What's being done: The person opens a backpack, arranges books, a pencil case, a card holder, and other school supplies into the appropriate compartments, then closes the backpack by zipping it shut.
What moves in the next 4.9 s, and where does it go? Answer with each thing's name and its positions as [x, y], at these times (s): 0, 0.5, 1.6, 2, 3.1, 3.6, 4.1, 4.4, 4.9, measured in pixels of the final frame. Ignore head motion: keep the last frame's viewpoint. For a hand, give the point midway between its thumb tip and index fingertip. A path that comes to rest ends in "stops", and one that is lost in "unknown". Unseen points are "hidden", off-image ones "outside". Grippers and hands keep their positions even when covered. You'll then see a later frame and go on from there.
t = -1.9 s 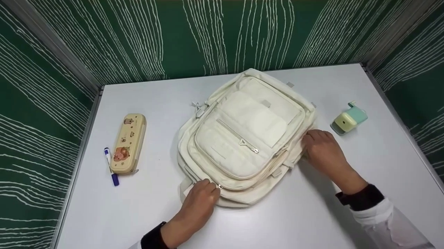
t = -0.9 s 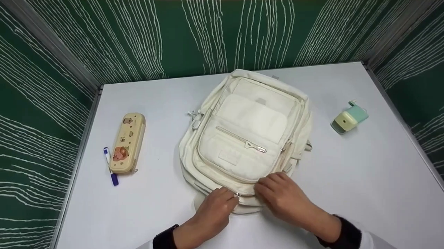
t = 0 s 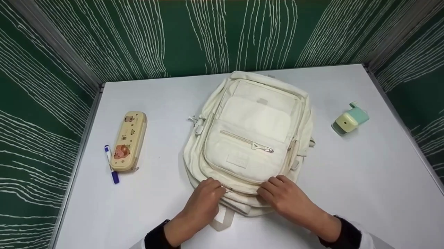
left hand: [227, 194] [209, 184] [223, 201] [226, 196] [212, 147] [212, 127] [179, 128] [149, 134] [142, 139]
right hand: [270, 191] [284, 188] [295, 180] [264, 192] [270, 189] [271, 189] [274, 183] [275, 179] [276, 176]

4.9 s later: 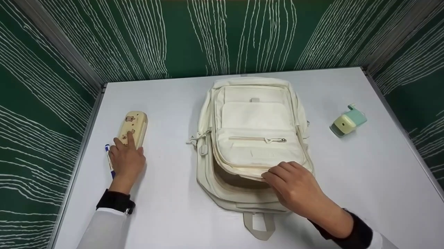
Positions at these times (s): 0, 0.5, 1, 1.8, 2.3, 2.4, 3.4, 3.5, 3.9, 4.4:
beige cartoon pencil case: [130, 139] [137, 134] [163, 133] [226, 173] [246, 159] [248, 157] hidden hidden hidden hidden
left hand: [143, 139] [145, 138] [168, 145] [217, 175] [245, 160] [250, 157] unknown
right hand: [274, 175] [274, 172] [274, 156] [278, 136] [276, 143] [274, 146] [271, 171] stops

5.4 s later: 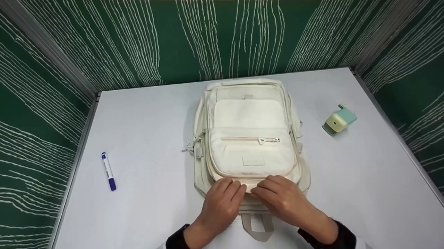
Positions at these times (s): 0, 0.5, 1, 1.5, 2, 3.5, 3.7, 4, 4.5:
green and yellow pencil sharpener: [339, 121] [339, 121] [339, 121] [338, 119] [327, 136] hidden hidden hidden hidden
left hand: [251, 184] [248, 183] [248, 182] [248, 179] [247, 168] [249, 168] [250, 171] [249, 174] [247, 185]
right hand: [262, 191] [304, 144] [338, 116] [341, 116] [333, 132] unknown

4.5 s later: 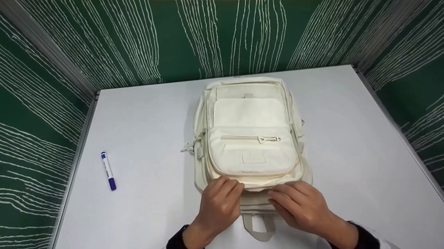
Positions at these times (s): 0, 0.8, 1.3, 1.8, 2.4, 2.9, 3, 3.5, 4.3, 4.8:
left hand: [247, 185] [238, 188] [207, 136] [211, 134] [209, 142] [209, 156] [209, 161] [213, 180] [232, 205] [258, 216]
right hand: [279, 196] [271, 196] [274, 196] [275, 197] [273, 195] [272, 195] [272, 195] [272, 195] [272, 194] [270, 192]

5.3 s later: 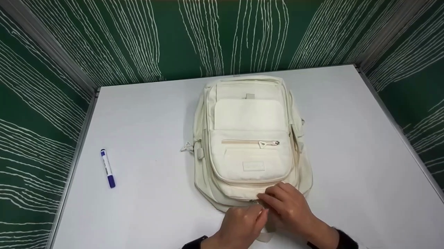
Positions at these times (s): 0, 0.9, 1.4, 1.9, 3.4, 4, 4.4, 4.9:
left hand: [271, 215] [258, 201] [250, 194] [248, 194] stops
right hand: [268, 197] [267, 203] [273, 205] [291, 199] [314, 155] [316, 130] [311, 119] [310, 116]

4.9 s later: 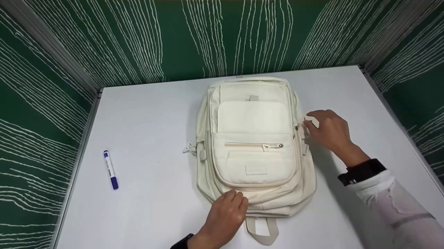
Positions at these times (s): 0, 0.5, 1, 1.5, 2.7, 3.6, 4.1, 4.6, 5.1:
left hand: [250, 199] [251, 199] [253, 199] [256, 184] [249, 182] [251, 180] stops
right hand: [314, 118] [300, 126] [300, 131] [312, 133] [317, 151] [319, 176] [309, 189] [290, 200] [265, 202]

